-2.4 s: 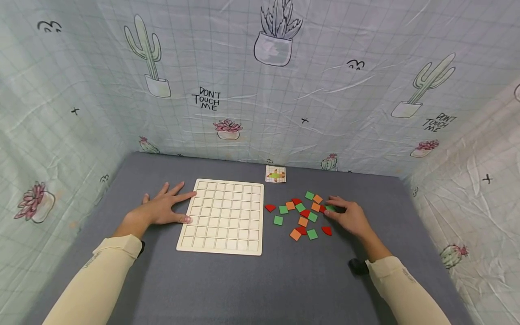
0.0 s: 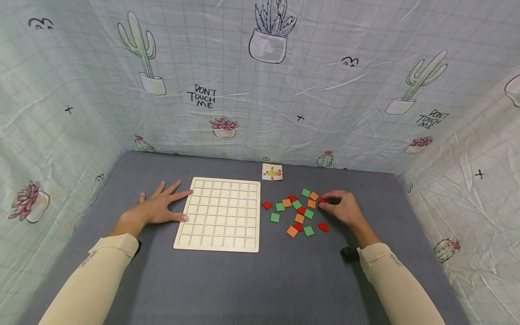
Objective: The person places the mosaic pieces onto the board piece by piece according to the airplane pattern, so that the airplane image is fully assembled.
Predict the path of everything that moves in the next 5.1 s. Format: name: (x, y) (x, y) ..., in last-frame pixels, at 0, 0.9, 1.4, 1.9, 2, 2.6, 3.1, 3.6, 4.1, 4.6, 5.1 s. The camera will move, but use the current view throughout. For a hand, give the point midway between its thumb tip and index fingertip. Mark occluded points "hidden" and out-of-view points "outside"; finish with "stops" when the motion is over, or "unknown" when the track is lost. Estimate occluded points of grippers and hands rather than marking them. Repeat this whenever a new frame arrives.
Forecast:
red quarter-circle mosaic piece: (323, 200) (316, 198) (310, 197) (304, 198) (303, 198) (297, 198) (293, 198) (288, 199) (284, 199) (280, 198) (274, 198)
right hand: (320, 203) (312, 201) (305, 201) (300, 201) (299, 201) (292, 201) (288, 201) (283, 202) (280, 202) (275, 201) (269, 201)

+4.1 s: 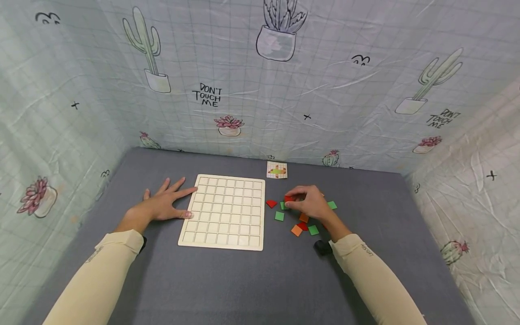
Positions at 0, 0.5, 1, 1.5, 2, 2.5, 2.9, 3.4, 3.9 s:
red quarter-circle mosaic piece: (289, 199) (284, 198) (279, 198) (271, 199) (266, 198) (263, 197) (261, 197) (259, 197) (257, 199)
right hand: (284, 202) (280, 201) (274, 201) (267, 201) (261, 201) (258, 201) (256, 201) (253, 201) (252, 202)

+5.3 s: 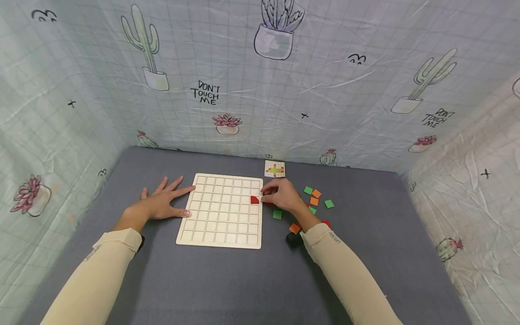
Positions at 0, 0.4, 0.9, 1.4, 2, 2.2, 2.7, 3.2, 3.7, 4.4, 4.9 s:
orange square mosaic piece: hidden hidden hidden (290, 200) (290, 200) (290, 200) (290, 200) (290, 199) (283, 201) (277, 204) (270, 205)
right hand: (259, 197) (253, 201) (261, 199) (281, 197) (288, 199) (288, 200) (288, 203) (289, 201) (282, 204) (275, 207) (268, 208)

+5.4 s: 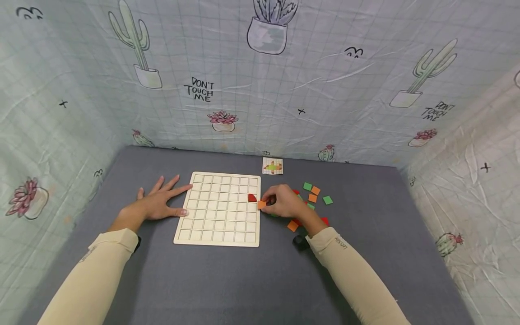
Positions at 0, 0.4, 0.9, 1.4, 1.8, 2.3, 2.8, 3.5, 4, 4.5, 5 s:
right hand: (260, 207) (256, 208) (254, 209) (252, 208) (251, 208) (250, 207) (250, 209) (274, 205) (296, 212) (309, 218) (302, 224)

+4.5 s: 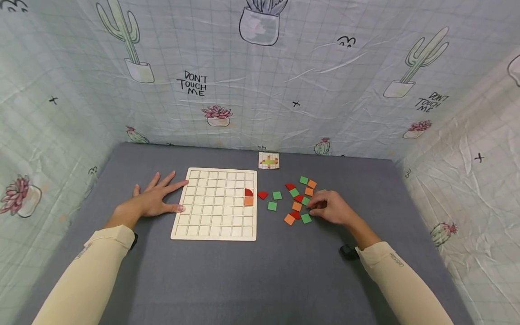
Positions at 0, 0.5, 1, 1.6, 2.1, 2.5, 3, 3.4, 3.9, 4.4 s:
red quarter-circle mosaic piece: (296, 215) (296, 215) (295, 214) (292, 216) (289, 214) (284, 214) (278, 212) (274, 211) (270, 210) (265, 210)
right hand: (306, 212) (298, 217) (295, 218) (291, 219) (289, 217) (283, 217) (277, 215) (273, 214) (268, 213) (263, 212)

